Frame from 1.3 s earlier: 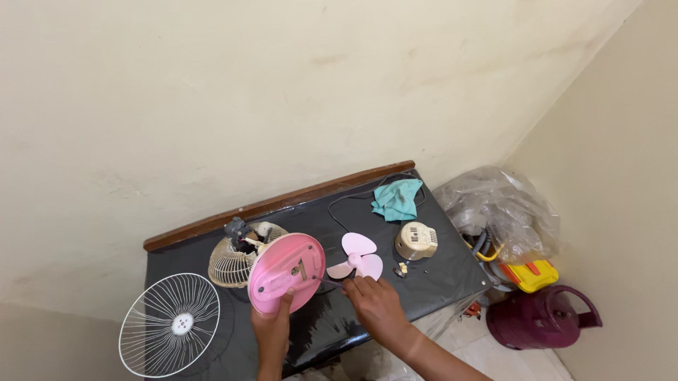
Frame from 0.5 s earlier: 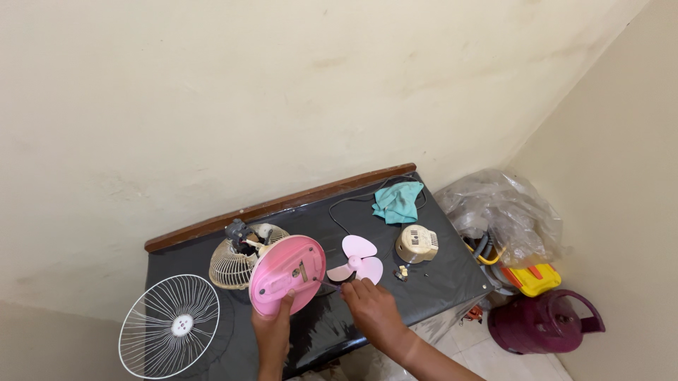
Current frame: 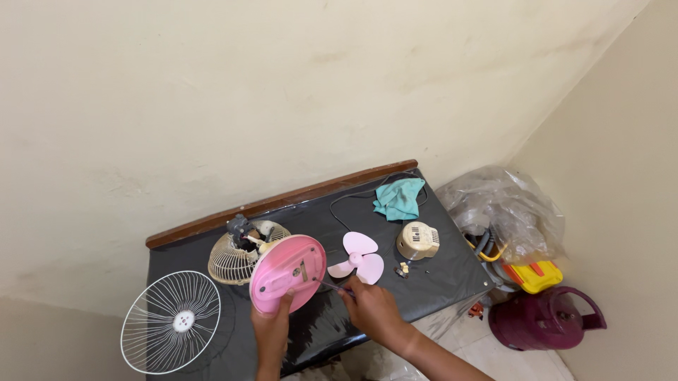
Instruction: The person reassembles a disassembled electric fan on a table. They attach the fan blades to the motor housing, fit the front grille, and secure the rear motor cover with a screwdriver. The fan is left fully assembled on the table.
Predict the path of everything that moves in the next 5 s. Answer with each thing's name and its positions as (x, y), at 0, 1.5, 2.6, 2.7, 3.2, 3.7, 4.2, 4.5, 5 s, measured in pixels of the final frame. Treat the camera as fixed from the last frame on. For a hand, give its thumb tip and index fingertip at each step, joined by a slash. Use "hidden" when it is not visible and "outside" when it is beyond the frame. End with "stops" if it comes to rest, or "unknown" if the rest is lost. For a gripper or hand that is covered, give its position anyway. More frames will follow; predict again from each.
table fan body with cream rear grille and pink base: (266, 261) (280, 271) (283, 277) (284, 278) (286, 276) (284, 278) (283, 267) (282, 263) (290, 277)
dark blue screwdriver: (341, 289) (388, 280) (402, 284) stops
left hand: (290, 291)/(275, 276) (304, 316)/(292, 305) (306, 324)/(293, 298) (306, 328)/(297, 299) (307, 330)/(303, 304) (307, 333)/(303, 308) (306, 341)/(308, 314) (299, 342)/(301, 315) (311, 356)/(304, 321)
right hand: (340, 293)/(347, 290) (393, 289)/(395, 282) (355, 272)/(361, 259) (330, 272)/(337, 257) (291, 291)/(301, 260) (296, 287)/(293, 248) (297, 283)/(299, 243) (297, 284)/(299, 249) (306, 296)/(314, 265)

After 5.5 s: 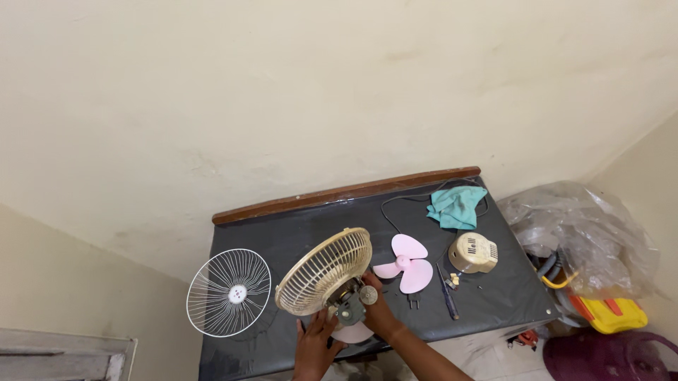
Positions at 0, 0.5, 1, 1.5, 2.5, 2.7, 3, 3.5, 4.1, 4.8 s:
table fan body with cream rear grille and pink base: (339, 289) (334, 288) (337, 285) (325, 271) (324, 270) (324, 273) (324, 281) (328, 288) (332, 288) (335, 290)
left hand: (346, 345)/(336, 317) (348, 332)/(305, 318) (346, 317)/(338, 294) (329, 303)/(316, 288) (332, 300)/(316, 286) (335, 308)/(319, 293) (336, 315)/(323, 311) (347, 329)/(295, 298) (350, 323)/(306, 265) (353, 326)/(307, 272)
right hand: (353, 301)/(354, 275) (357, 313)/(361, 274) (359, 306)/(361, 284) (345, 300)/(353, 279) (340, 302)/(349, 284) (344, 306)/(350, 288) (348, 316)/(352, 295) (354, 322)/(352, 301) (358, 314)/(353, 299) (360, 314)/(353, 301)

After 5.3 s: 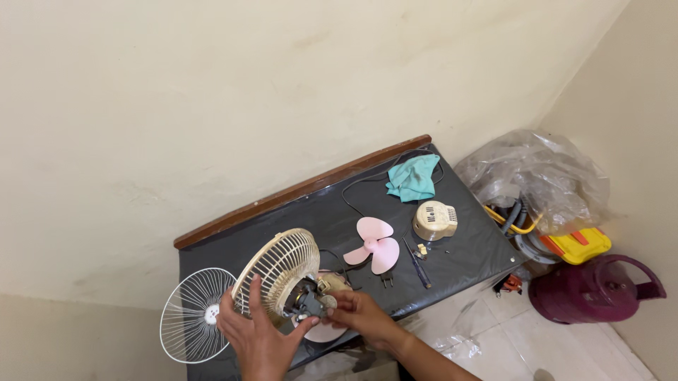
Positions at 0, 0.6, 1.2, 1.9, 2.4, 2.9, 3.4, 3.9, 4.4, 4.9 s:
table fan body with cream rear grille and pink base: (296, 291) (293, 290) (294, 293) (298, 286) (299, 275) (297, 266) (297, 263) (286, 263) (276, 263) (271, 264)
left hand: (314, 322)/(254, 274) (313, 317)/(249, 271) (314, 326)/(244, 273) (290, 307)/(235, 273) (288, 288)/(240, 270) (295, 280)/(242, 264) (296, 276)/(233, 255) (277, 269)/(213, 243) (309, 290)/(288, 257) (295, 282)/(292, 265)
right hand: (328, 311)/(320, 298) (328, 308)/(324, 303) (344, 314)/(332, 288) (326, 298)/(320, 280) (324, 288)/(322, 272) (316, 290)/(317, 265) (328, 286)/(327, 267) (330, 281)/(318, 272) (319, 280)/(308, 271) (315, 275)/(304, 267)

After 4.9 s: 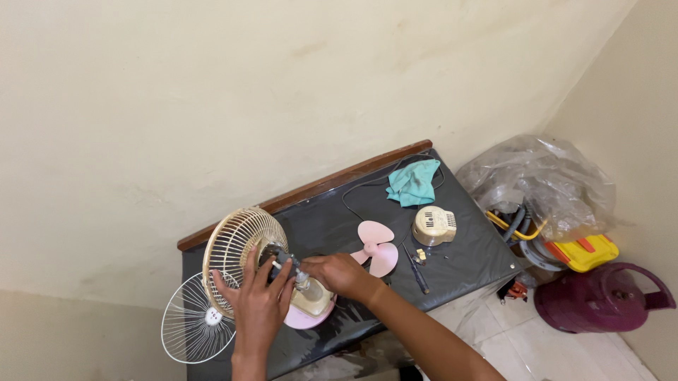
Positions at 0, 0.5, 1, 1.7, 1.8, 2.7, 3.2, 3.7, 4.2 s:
table fan body with cream rear grille and pink base: (269, 265) (266, 263) (262, 265) (262, 265) (261, 266) (256, 271) (254, 274) stops
left hand: (293, 283)/(290, 266) (287, 280)/(283, 264) (283, 280)/(278, 265) (279, 278)/(273, 263) (279, 279)/(274, 262) (273, 281)/(263, 268) (268, 285)/(256, 273) stops
right hand: (313, 276)/(303, 268) (313, 273)/(301, 264) (308, 275)/(298, 260) (305, 274)/(299, 265) (303, 276)/(300, 269) (292, 280)/(290, 262) (286, 276)/(292, 263) (280, 278)/(278, 268) (281, 275)/(270, 267)

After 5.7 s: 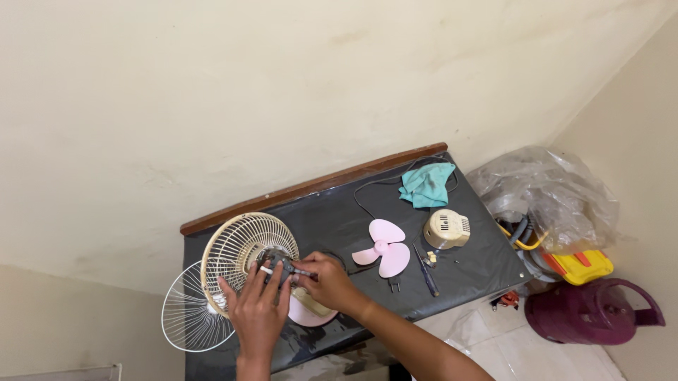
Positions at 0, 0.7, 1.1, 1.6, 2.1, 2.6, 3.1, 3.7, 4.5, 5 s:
table fan body with cream rear grille and pink base: (269, 267) (282, 267) (280, 270) (282, 271) (290, 268) (288, 267) (283, 269) (280, 269) stops
left hand: (287, 281)/(281, 266) (304, 290)/(299, 272) (286, 278)/(265, 259) (271, 261)/(228, 255) (281, 265)/(234, 254) (280, 264)/(231, 254) (276, 265)/(226, 255) (270, 265)/(220, 255) (268, 261)/(216, 260) (267, 259)/(218, 257)
right hand: (294, 279)/(289, 262) (317, 291)/(315, 269) (316, 292)/(310, 275) (319, 291)/(311, 275) (322, 290)/(317, 275) (319, 289)/(317, 268) (313, 285)/(304, 270) (311, 274)/(301, 276) (312, 272)/(302, 275) (307, 279)/(301, 260)

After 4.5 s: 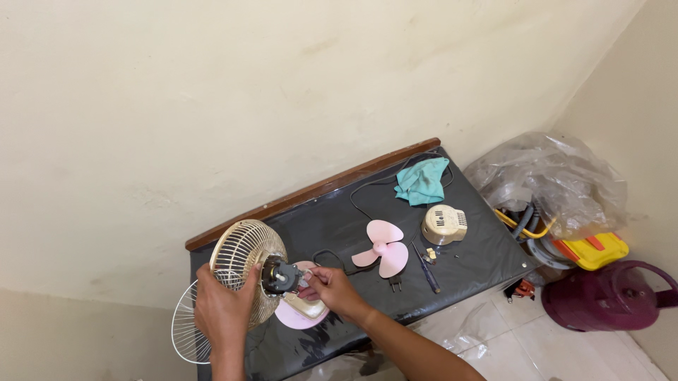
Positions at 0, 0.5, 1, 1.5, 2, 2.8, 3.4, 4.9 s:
left hand: (260, 267)/(210, 269) (258, 265)/(212, 266) (256, 267)/(209, 272) (254, 266)/(208, 273) (250, 266)/(206, 272) (247, 265)/(204, 272) (246, 266)/(204, 269) (249, 271)/(204, 270)
right hand: (307, 275)/(298, 279) (302, 282)/(296, 264) (306, 277)/(299, 271) (305, 277)/(299, 270) (301, 278)/(298, 273) (293, 278)/(291, 272) (290, 280)/(285, 276) (297, 283)/(289, 273)

